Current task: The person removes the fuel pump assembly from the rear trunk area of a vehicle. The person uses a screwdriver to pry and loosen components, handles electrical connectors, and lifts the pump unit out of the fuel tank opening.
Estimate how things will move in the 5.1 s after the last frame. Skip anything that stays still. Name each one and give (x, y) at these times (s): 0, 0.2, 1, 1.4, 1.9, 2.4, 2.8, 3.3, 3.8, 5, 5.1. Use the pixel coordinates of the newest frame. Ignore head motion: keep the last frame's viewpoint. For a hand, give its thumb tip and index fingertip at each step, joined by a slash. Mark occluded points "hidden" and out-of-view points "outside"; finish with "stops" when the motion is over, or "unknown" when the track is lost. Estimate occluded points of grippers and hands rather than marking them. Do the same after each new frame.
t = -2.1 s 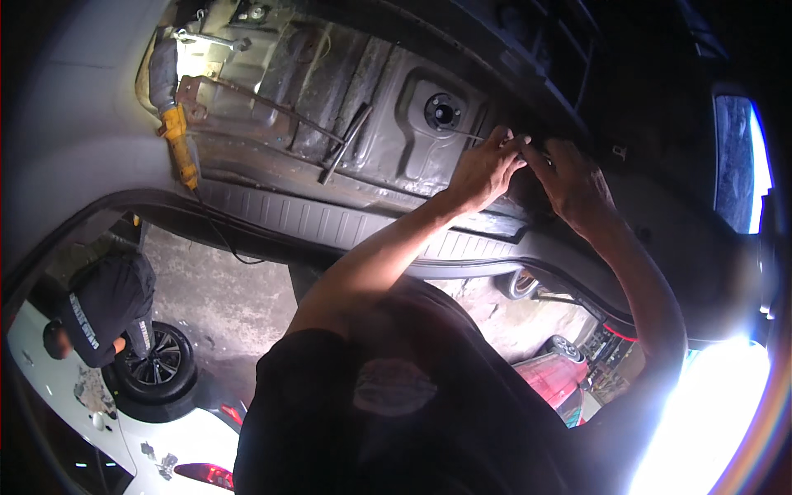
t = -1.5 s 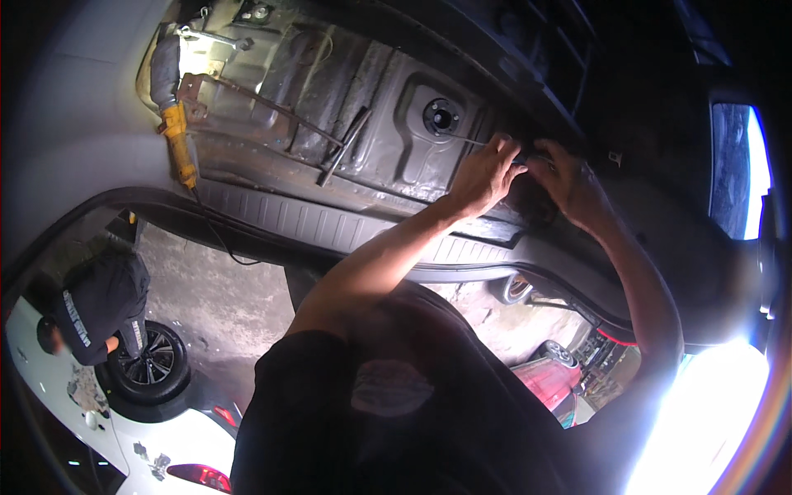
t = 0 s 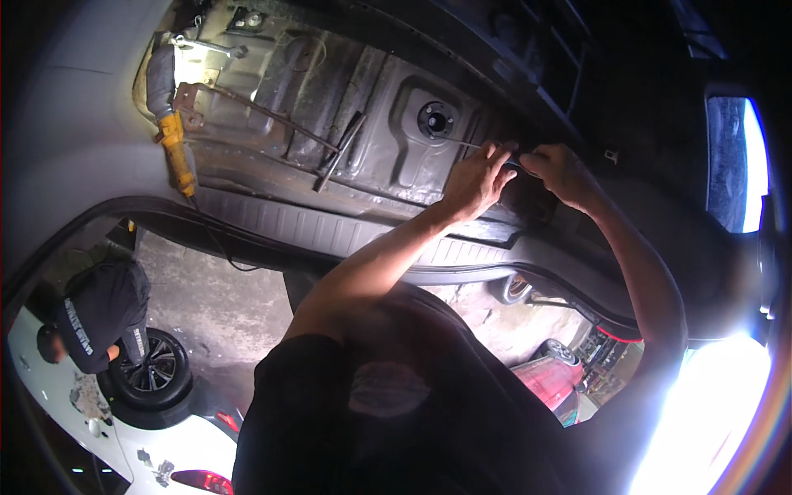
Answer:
long screwdriver with blue handle: (495, 152) (493, 151) (489, 151) (487, 151) (489, 152) (488, 151) (489, 150) (505, 149) (502, 148) (503, 129) (501, 135)
left hand: (510, 170)/(513, 152) (509, 167)/(513, 149) (507, 169)/(510, 152) (504, 166)/(509, 144) (505, 169)/(507, 151) (504, 166)/(506, 151) (505, 166)/(511, 149) (504, 154)/(505, 142) (499, 150)/(499, 142) (511, 140)/(513, 125) (520, 145)/(519, 128)
right hand: (523, 171)/(526, 158) (521, 177)/(530, 164) (518, 170)/(523, 157) (517, 170)/(523, 157) (519, 171)/(526, 162) (517, 167)/(525, 166) (517, 173)/(522, 168) (542, 179)/(541, 162) (536, 180)/(535, 159) (550, 155)/(538, 133) (545, 155)/(533, 136)

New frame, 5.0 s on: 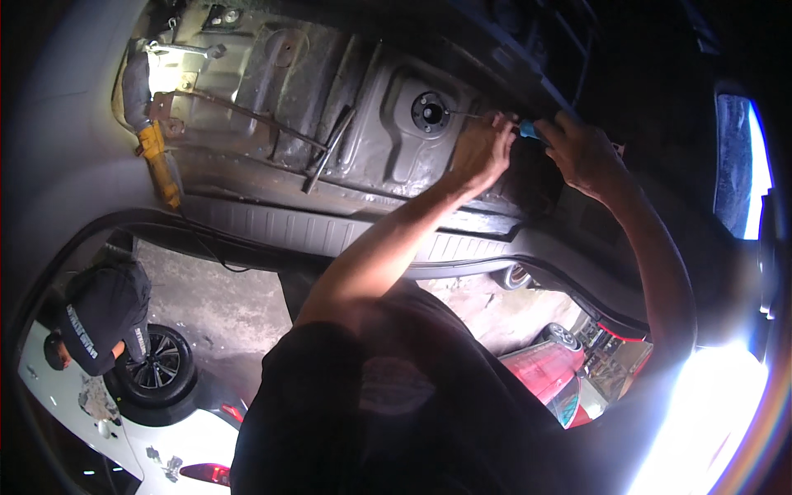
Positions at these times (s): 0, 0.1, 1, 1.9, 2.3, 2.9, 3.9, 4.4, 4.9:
long screwdriver with blue handle: (502, 123) (501, 129) (503, 128) (484, 128) (475, 107) (481, 112) (280, 115) stops
left hand: (511, 134)/(514, 118) (521, 140)/(521, 122) (507, 135)/(504, 118) (477, 125)/(475, 120) (464, 105)/(464, 104) (465, 112)/(464, 108) (258, 112)/(258, 108) (259, 117)/(259, 103) (269, 121)/(266, 103)
right hand: (554, 153)/(541, 128) (548, 153)/(536, 132) (542, 158)/(542, 145) (525, 161)/(526, 146) (529, 130)/(512, 107) (517, 136)/(515, 124) (537, 54)/(539, 38) (515, 51)/(518, 31) (512, 55)/(520, 34)

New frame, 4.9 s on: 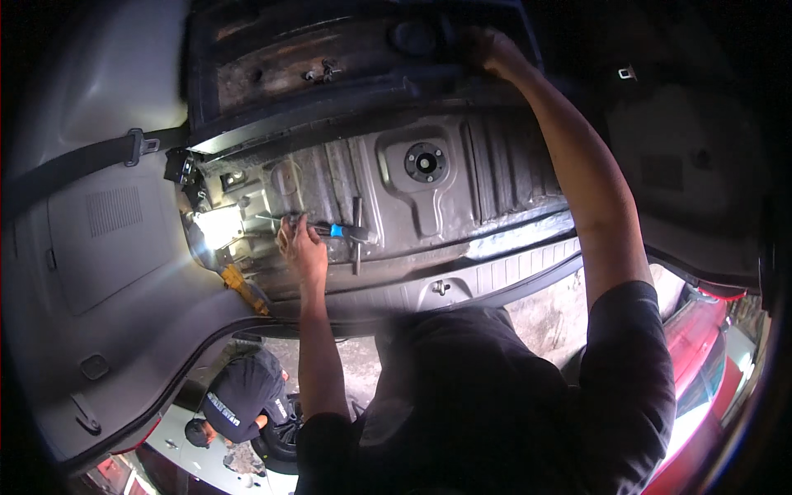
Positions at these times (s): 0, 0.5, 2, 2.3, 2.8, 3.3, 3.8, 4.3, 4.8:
long screwdriver with blue handle: (312, 225) (307, 165) stops
round black cap: (460, 47) (466, 206) (429, 160) (431, 157) (437, 146) (437, 148) (438, 150) (439, 151) (432, 153)
left hand: (311, 229)/(302, 217) (409, 190)/(406, 172) (318, 273)/(301, 263) (319, 274)/(304, 264) stops
right hand: (471, 53)/(462, 28) (479, 205)/(461, 193) (433, 172)/(425, 149) (436, 169)/(426, 146) (460, 141)/(444, 138) (455, 145)/(449, 137) (446, 154)/(433, 141) (447, 157)/(432, 145) (440, 161)/(422, 144)

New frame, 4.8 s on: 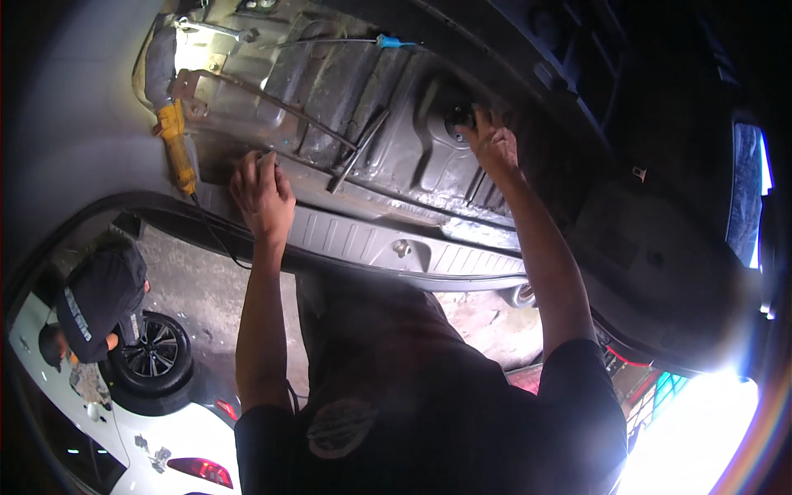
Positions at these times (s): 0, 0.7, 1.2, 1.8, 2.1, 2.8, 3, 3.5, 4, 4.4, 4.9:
right hand: (464, 130)/(463, 106) (461, 132)/(462, 115) (467, 127)/(467, 116) (461, 136)/(472, 113) (466, 132)/(470, 109) (456, 127)/(476, 132) (457, 134)/(480, 122) (461, 128)/(472, 127) (452, 132)/(472, 125) (460, 125)/(475, 132) (459, 134)/(474, 132)

